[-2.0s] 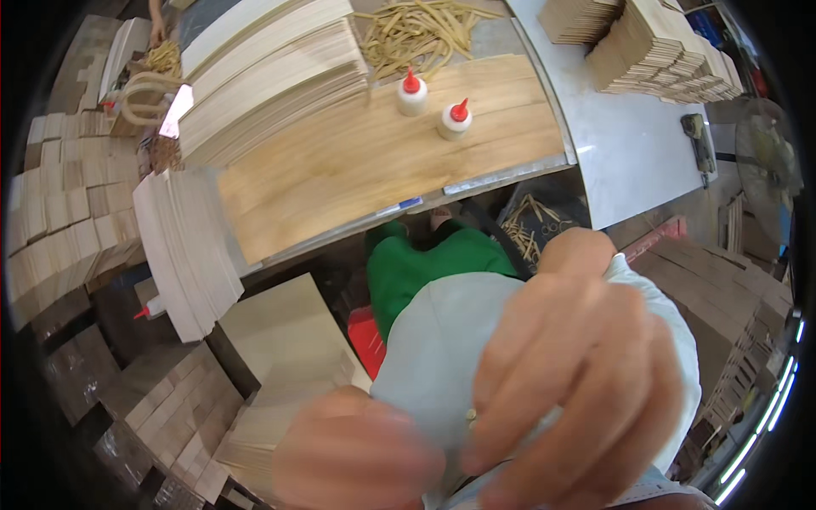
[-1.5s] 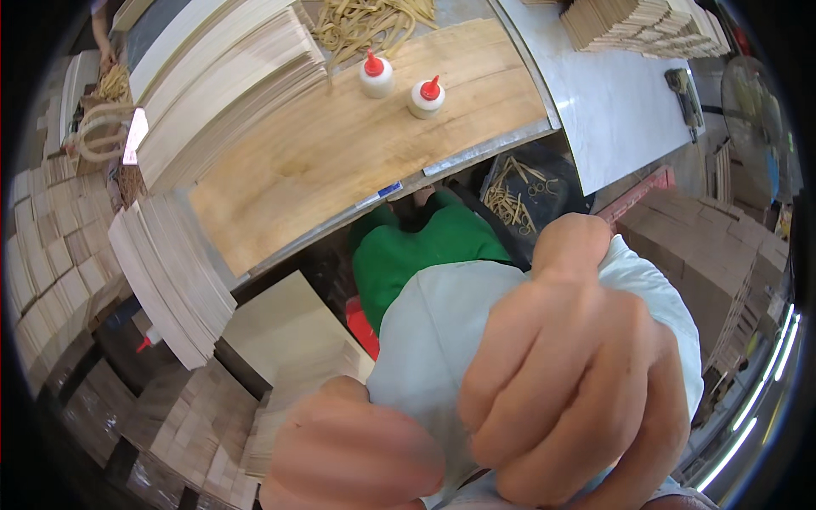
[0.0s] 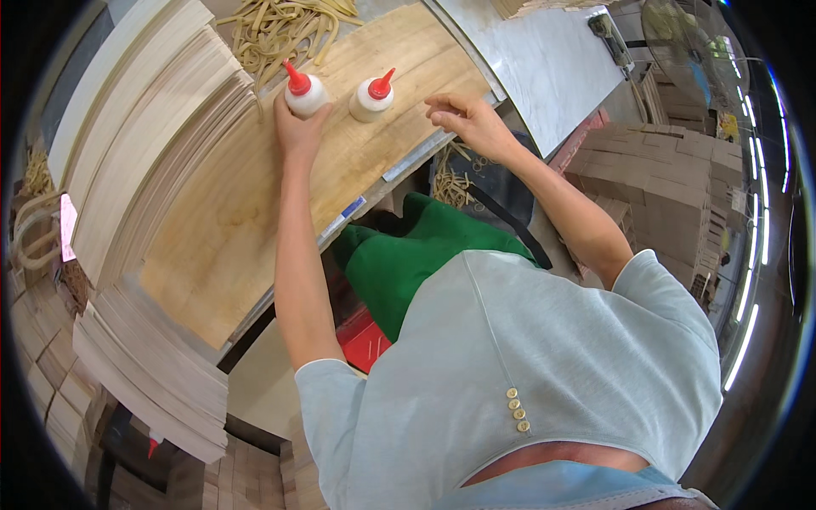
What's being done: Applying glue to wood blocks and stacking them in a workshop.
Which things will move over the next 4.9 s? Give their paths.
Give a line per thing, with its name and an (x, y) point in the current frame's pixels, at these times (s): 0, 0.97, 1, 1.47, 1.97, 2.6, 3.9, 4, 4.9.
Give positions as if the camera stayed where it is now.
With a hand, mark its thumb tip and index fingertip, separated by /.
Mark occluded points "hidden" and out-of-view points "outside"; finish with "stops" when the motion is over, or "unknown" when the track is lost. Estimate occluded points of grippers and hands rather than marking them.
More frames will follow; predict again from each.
white plastic glue bottle: (305, 97) (380, 163) (382, 164) (380, 199) (398, 214) (380, 179) (305, 120) stops
white plastic glue bottle: (371, 101) (371, 101) (371, 101) (371, 101) (371, 101) (371, 101) (371, 101) (371, 101) (389, 158)
red nozzle cap: (296, 80) (387, 124) (389, 125) (424, 190) (449, 226) (409, 175) (388, 87) (389, 86) (400, 81)
red nozzle cap: (381, 85) (381, 85) (381, 85) (381, 85) (381, 85) (381, 85) (381, 85) (381, 85) (432, 141)
left hand: (328, 101)/(295, 83) (397, 176)/(358, 137) (398, 177)/(358, 137) (352, 189)/(349, 169) (393, 202)/(375, 185) (349, 160)/(361, 165) (326, 136)/(299, 107) (324, 140)/(294, 107) (356, 152)/(376, 141)
right hand: (434, 115)/(427, 101) (390, 162)/(391, 137) (391, 163)/(392, 137) (440, 180)/(423, 184) (425, 245)/(434, 245) (410, 190)/(422, 177) (387, 98)/(383, 77) (389, 98)/(385, 72) (421, 161)/(408, 136)

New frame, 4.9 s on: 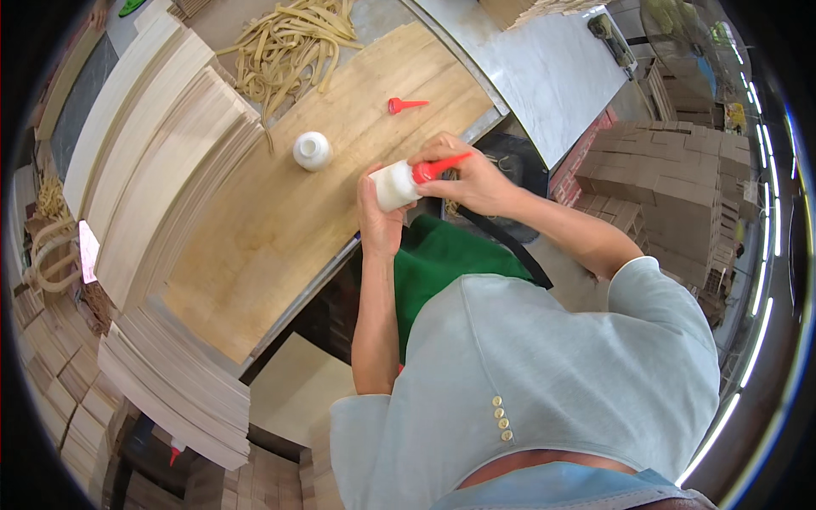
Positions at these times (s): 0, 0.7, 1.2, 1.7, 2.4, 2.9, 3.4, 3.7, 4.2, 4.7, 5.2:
white plastic glue bottle: (311, 150) (311, 150) (311, 150) (311, 150) (311, 150) (314, 148) (351, 120) (364, 112) (369, 109) (375, 104) (373, 99)
white plastic glue bottle: (395, 185) (414, 195) (393, 173) (352, 208) (388, 167) (385, 130) (413, 83) (423, 65) (431, 56) (438, 47) (437, 39)
red nozzle cap: (435, 168) (449, 189) (426, 136) (376, 138) (400, 124) stops
left hand: (364, 179)/(383, 165) (388, 181)/(389, 180) (357, 159)/(384, 154) (318, 205)/(344, 184) (336, 184)/(317, 183) (337, 154)/(302, 138) (380, 131)/(332, 99) (394, 123)/(345, 89) (401, 122)/(351, 85) (404, 120)/(354, 80) (401, 117)/(345, 76)
right hand: (425, 188)/(412, 163) (451, 205)/(456, 192) (419, 155)/(420, 138) (380, 152)/(371, 127) (384, 198)/(381, 151) (389, 162)/(376, 115) (429, 112)/(397, 52) (454, 89)/(411, 30) (471, 72)/(420, 22) (480, 60)/(421, 10) (485, 50)/outside

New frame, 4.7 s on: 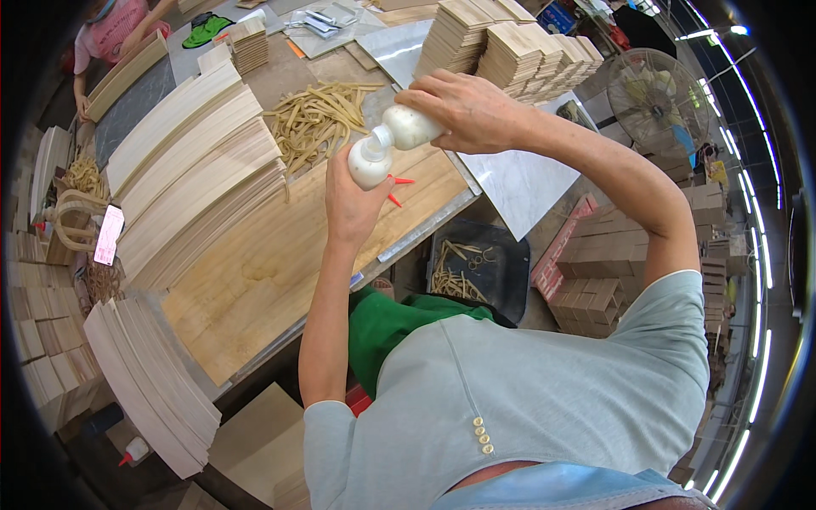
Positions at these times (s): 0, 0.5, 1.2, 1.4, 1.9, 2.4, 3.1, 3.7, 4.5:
white plastic glue bottle: (412, 125) (411, 120) (407, 115) (407, 112) (407, 109) (407, 107) stops
right hand: (439, 134)/(402, 99) (442, 127)/(401, 92) (436, 117)/(397, 89) (435, 111)/(397, 86) (437, 107)/(400, 82) (435, 99)/(409, 81) (437, 104)/(402, 78) (433, 101)/(404, 76) (426, 90)/(405, 74)

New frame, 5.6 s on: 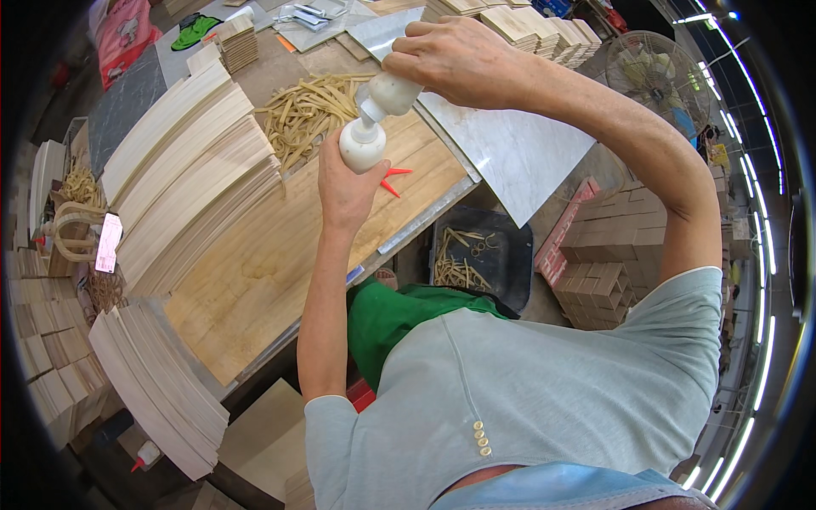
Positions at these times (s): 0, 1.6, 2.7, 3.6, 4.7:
white plastic glue bottle: (362, 145) (360, 145) (355, 145) (356, 144) (341, 143)
left hand: (385, 163)/(349, 131) (384, 164)/(348, 130) (381, 162)/(345, 129) (381, 160)/(345, 128) (368, 156)/(329, 126)
right hand: (417, 75)/(398, 66) (413, 75)/(401, 65) (412, 78)/(400, 70) (409, 82)/(397, 70) (400, 107)/(383, 77)

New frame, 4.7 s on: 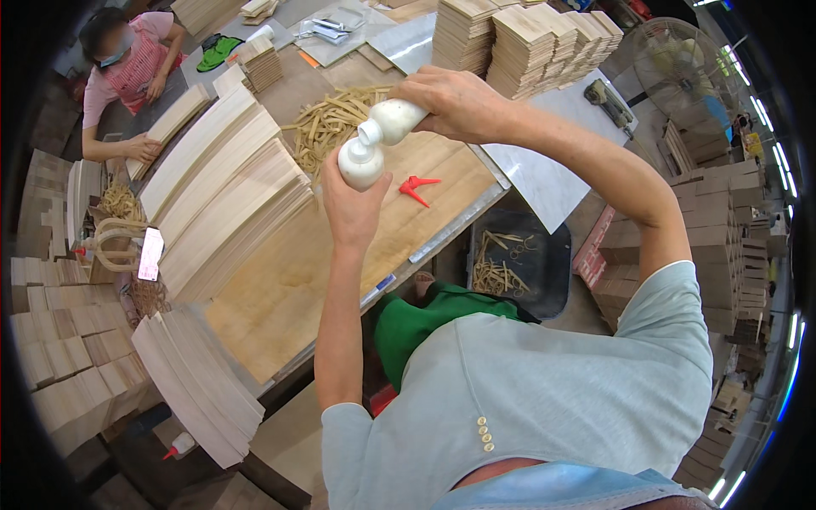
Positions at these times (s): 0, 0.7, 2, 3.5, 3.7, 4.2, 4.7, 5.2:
white plastic glue bottle: (361, 163) (355, 159) (360, 155) (333, 231) (336, 234) stops
white plastic glue bottle: (396, 119) (399, 126) (391, 119) (418, 250) (418, 251) (384, 267) (367, 268) (389, 262)
red nozzle cap: (412, 193) (412, 193) (412, 193) (412, 193) (412, 193) (412, 193) (405, 195) (430, 211)
left hand: (388, 175)/(348, 148) (378, 172)/(339, 144) (361, 164)/(337, 141) (350, 234)/(321, 224) (348, 243)/(314, 234) (415, 266)/(382, 250) (398, 266)/(368, 253) (417, 265)/(390, 248)
right hand: (413, 127)/(392, 100) (419, 137)/(398, 103) (419, 131)/(399, 95) (421, 267)/(407, 227) (417, 269)/(409, 232) (405, 272)/(393, 240) (405, 204)/(409, 194) (439, 222)/(423, 215)

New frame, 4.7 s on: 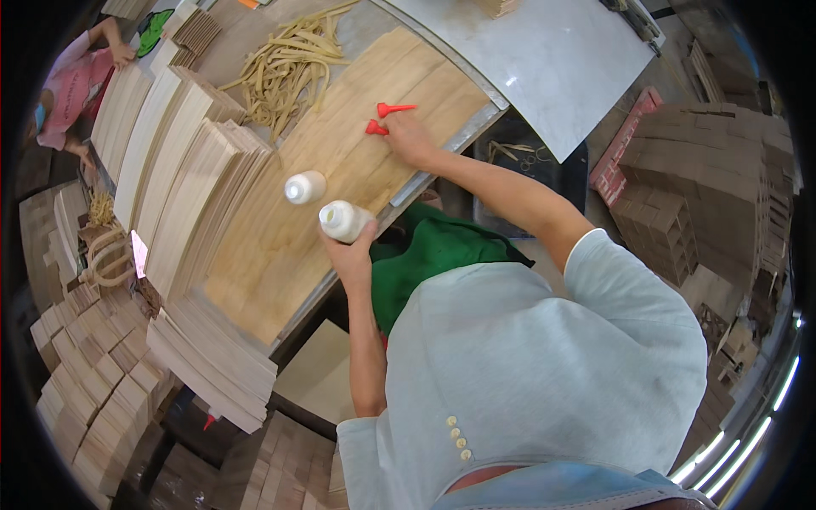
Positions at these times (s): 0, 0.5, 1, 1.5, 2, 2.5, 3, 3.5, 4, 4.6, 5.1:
white plastic glue bottle: (344, 222) (367, 212) (373, 218) (373, 230) (345, 305) (237, 426) (217, 400) (207, 417) stops
red nozzle cap: (390, 110) (390, 110) (390, 110) (390, 110) (390, 110) (390, 110) (390, 110) (390, 110) (385, 97) (360, 164) (346, 188)
red nozzle cap: (377, 129) (397, 158) (370, 198) (363, 220) (318, 299) (221, 437) (205, 420) (203, 425) (201, 432) stops
left hand: (373, 221)/(339, 210) (394, 217)/(362, 200) (404, 222)/(368, 198) (404, 234)/(370, 209) (388, 298)/(333, 250) (249, 389)/(228, 409) (216, 394)/(211, 398) (210, 398)/(203, 400) outside (226, 487)/(186, 478) (331, 194)/(286, 178)
right hand: (381, 138)/(384, 125) (411, 168)/(392, 161) (369, 182)/(361, 189) (359, 208)/(361, 211) (347, 311)/(319, 297) (242, 436)/(219, 427) (274, 330)/(276, 326) (382, 168)/(386, 157) (388, 107)/(384, 91) (357, 168)/(362, 154) (361, 181)/(350, 178)

